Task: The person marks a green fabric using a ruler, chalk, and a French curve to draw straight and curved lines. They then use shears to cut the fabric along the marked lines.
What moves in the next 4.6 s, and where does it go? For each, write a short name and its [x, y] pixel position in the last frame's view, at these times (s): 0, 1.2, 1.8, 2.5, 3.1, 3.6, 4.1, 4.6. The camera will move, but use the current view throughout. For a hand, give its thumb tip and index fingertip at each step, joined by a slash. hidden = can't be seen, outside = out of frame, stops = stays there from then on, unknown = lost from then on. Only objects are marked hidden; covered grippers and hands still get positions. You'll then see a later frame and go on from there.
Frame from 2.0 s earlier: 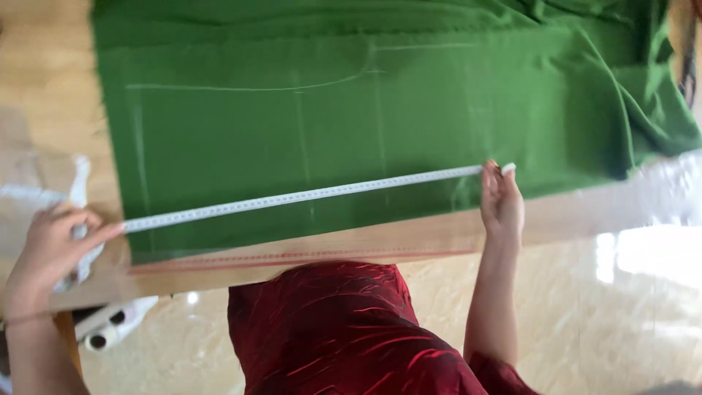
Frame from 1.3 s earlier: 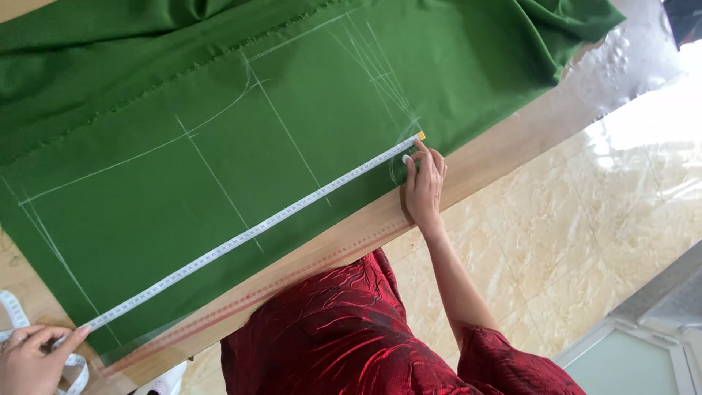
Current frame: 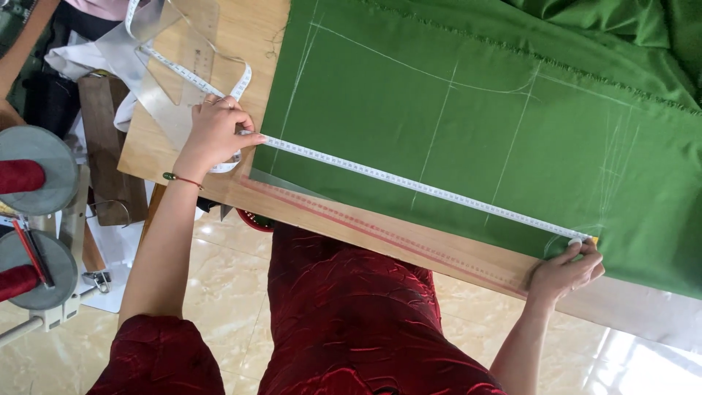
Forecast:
white measuring tape: [318, 156] [333, 155] [343, 160] [344, 161] [337, 156] [309, 157] [275, 80] hidden
long clear ruler with red edge: [384, 233] [384, 233] [384, 233] [384, 233] [384, 233] [384, 233] [389, 245] [388, 248]
white tailor's chalk: [575, 242] [558, 237] [564, 238] [566, 239] [567, 237] [453, 242] [455, 233] [453, 230]
left hand: [265, 141]/[250, 138] [261, 135]/[244, 134] [263, 138]/[244, 137] [262, 137]/[243, 136] [266, 136]/[249, 134] [261, 140]/[231, 113] [169, 49]/[182, 62] unknown
right hand: [584, 245]/[578, 252] [564, 239]/[573, 231] [571, 241]/[562, 244] [572, 243]/[563, 245] [575, 240]/[566, 243] [454, 242]/[455, 243] [458, 237]/[459, 237] [453, 233]/[454, 235]

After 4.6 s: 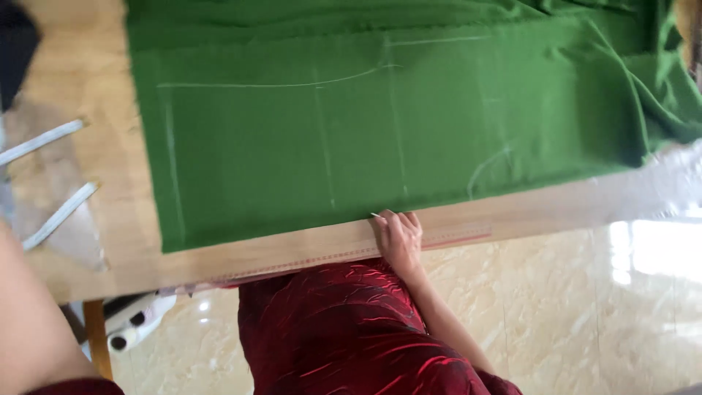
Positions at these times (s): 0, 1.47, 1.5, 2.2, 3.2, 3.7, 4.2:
long clear ruler with red edge: [329, 258] [398, 152] [403, 142] [390, 164] [304, 45] stops
white tailor's chalk: [376, 215] [475, 180] [480, 176] [452, 159] [402, 188] stops
right hand: [377, 218]/[380, 220] [478, 179]/[479, 185] [483, 174]/[483, 182] [454, 159]/[460, 157] [404, 188]/[407, 189] stops

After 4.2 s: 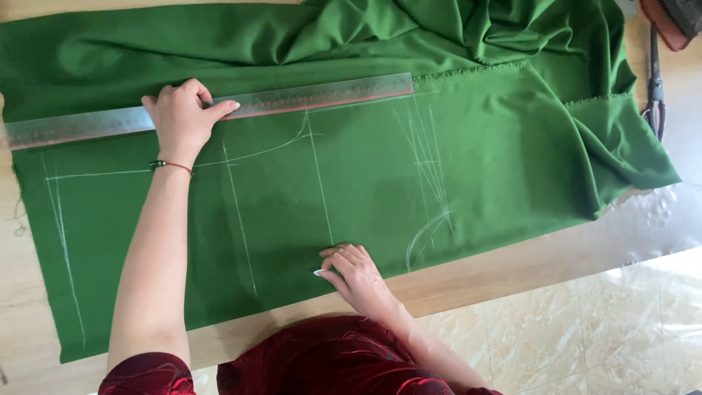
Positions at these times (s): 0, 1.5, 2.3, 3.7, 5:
long clear ruler with red edge: [214, 110] [216, 110] [215, 109] [254, 271] [254, 271]
white tailor's chalk: [319, 272] [319, 273] [320, 272] [279, 217] [285, 210]
left hand: [236, 106]/[210, 107] [239, 104]/[210, 108] [239, 103]/[210, 111] [270, 244]/[256, 206] [270, 244]/[255, 208]
right hand: [319, 272]/[326, 272] [322, 272]/[327, 274] [322, 272]/[328, 270] [281, 216]/[281, 213] [289, 211]/[287, 209]

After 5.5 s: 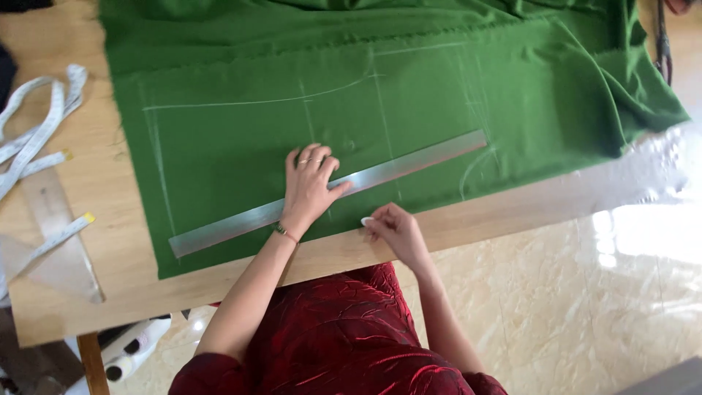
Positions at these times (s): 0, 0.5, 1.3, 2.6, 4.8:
long clear ruler with red edge: [333, 191] [352, 189] [425, 187] stops
white tailor's chalk: [366, 221] [389, 226] [508, 191] [499, 204] hidden
left hand: [350, 184]/[334, 168] [369, 196]/[346, 178] [470, 218]/[471, 203] [487, 222]/[481, 209] [570, 179]/[567, 165]
right hand: [368, 224]/[369, 218] [389, 228]/[393, 224] [506, 195]/[507, 192] [502, 204]/[501, 205] unknown

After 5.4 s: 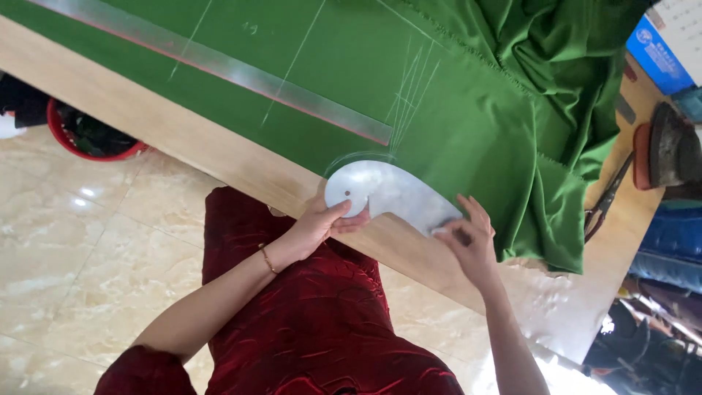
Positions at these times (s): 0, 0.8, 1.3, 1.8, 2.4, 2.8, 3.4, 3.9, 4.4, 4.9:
white tailor's chalk: [438, 230] [427, 201] [427, 195] [425, 195] [423, 194] [420, 192] [361, 161] [372, 159] [383, 156] [392, 154]
left hand: [353, 199]/[358, 196] [377, 230]/[378, 188] [372, 229]/[378, 185] stops
right hand: [436, 234]/[445, 235] [427, 203]/[434, 202] [423, 197]/[432, 199] [421, 196]/[429, 199] [420, 196]/[428, 198] [418, 194]/[426, 194] [362, 165]/[362, 161] [339, 163]/[341, 168] [398, 162]/[393, 159] [399, 159]/[394, 152]

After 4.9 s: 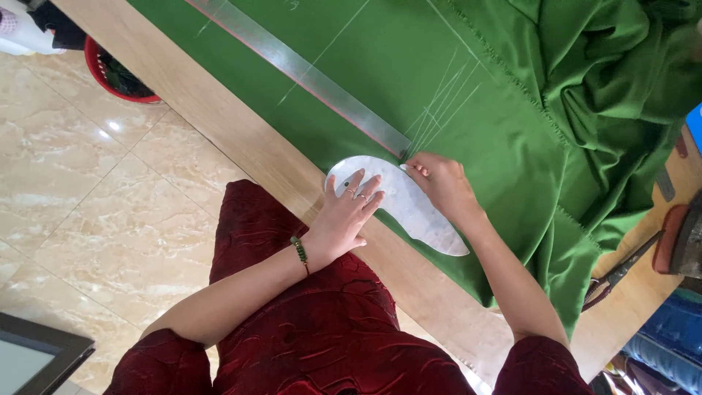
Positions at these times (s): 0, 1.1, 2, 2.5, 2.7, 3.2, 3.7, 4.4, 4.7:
white tailor's chalk: [404, 167] hidden [424, 215] [410, 233] [356, 255] [260, 215] [238, 140] [305, 173] [311, 266]
white French curve: [399, 199] [399, 205] [399, 193] [388, 208] [335, 224] [254, 177] [224, 98] [329, 133] [341, 257]
left hand: [360, 241]/[383, 194] [359, 243]/[383, 194] [359, 240]/[382, 194] [353, 237]/[366, 206] [256, 180]/[267, 165] [185, 98]/[194, 69] [184, 43]/[194, 2] [192, 24]/outside [188, 21]/outside
right hand: [409, 174]/[406, 165] [335, 168]/[329, 173] [423, 218]/[425, 217] [412, 236]/[413, 234] [355, 258]/[359, 255] [256, 218]/[263, 219] [238, 141]/[244, 144] [303, 177]/[303, 178] [310, 270]/[304, 269]

